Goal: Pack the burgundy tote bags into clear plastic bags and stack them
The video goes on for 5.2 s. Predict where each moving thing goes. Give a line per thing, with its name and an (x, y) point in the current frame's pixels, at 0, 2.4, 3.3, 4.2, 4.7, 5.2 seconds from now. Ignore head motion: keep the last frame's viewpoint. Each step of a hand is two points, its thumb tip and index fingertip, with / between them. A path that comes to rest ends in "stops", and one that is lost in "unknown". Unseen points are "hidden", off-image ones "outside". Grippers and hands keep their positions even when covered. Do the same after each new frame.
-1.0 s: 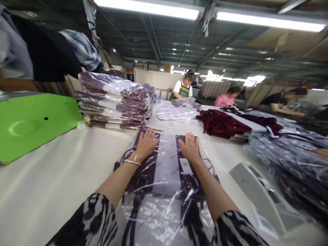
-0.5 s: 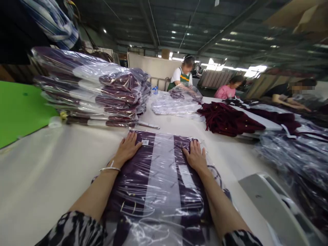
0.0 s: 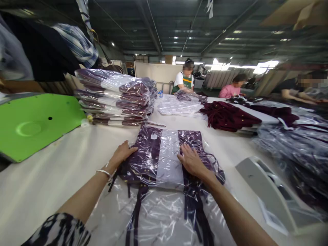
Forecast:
burgundy tote bag in clear plastic bag: (167, 167) hidden (180, 178) (181, 179) (182, 186) (183, 188)
right hand: (178, 154)/(181, 146) outside outside outside outside outside

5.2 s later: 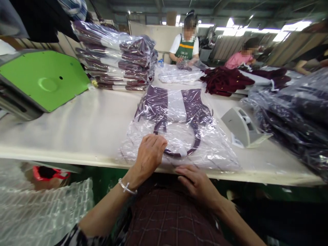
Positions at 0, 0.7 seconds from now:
left hand: (167, 146)/(167, 146) (183, 166)/(182, 165)
right hand: (181, 175)/(175, 170) (182, 150)/(182, 140)

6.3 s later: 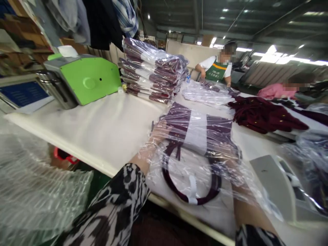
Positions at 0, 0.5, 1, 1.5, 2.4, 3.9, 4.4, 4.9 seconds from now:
burgundy tote bag in clear plastic bag: (195, 141) (191, 152) (188, 156) (190, 152) (195, 144) (192, 147) (195, 148) (194, 145)
left hand: (168, 131)/(168, 126) (140, 180)/(136, 162) (108, 179)/(113, 182) (125, 162)/(126, 171) (168, 137)/(166, 137) (186, 148)/(179, 145) (183, 149)/(179, 147) (182, 148)/(180, 147)

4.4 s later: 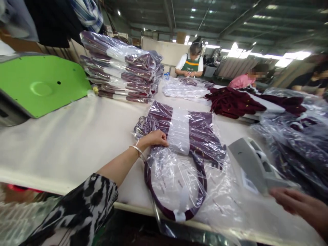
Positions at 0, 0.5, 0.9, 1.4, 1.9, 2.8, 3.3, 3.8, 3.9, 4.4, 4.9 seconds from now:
burgundy tote bag in clear plastic bag: (178, 143) (177, 141) (178, 141) (177, 146) (170, 130) (170, 132) (170, 135) (167, 135) (168, 135) (167, 135) (171, 137)
left hand: (166, 147)/(163, 146) (166, 147)/(163, 146) (167, 147)/(164, 145) (143, 131)/(136, 124) (149, 107)/(144, 99) (153, 164)/(154, 162) (133, 164)/(127, 155) (129, 161)/(129, 169) (127, 163)/(126, 169) (135, 177)/(137, 166) (137, 180)/(141, 168)

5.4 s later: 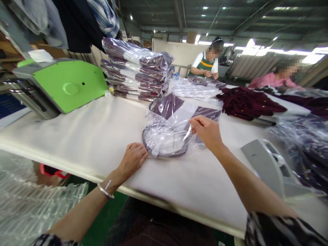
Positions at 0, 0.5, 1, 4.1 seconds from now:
left hand: (147, 153)/(146, 156) (144, 159)/(142, 161) (147, 156)/(145, 158) (169, 125)/(169, 126)
right hand: (191, 123)/(189, 127) (173, 127)/(172, 128) (171, 126)/(175, 127) unknown

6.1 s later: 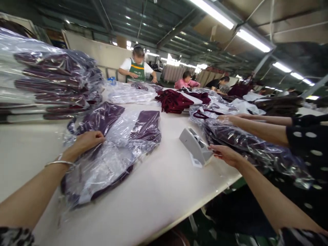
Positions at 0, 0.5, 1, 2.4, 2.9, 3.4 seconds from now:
burgundy tote bag in clear plastic bag: (115, 140) (126, 141) (122, 140) (111, 141) (111, 141) (118, 141)
left hand: (106, 138)/(104, 139) (106, 140)/(106, 141) (106, 141)/(106, 141) (102, 134)/(107, 130) (91, 142)/(96, 134) (92, 149)/(105, 143)

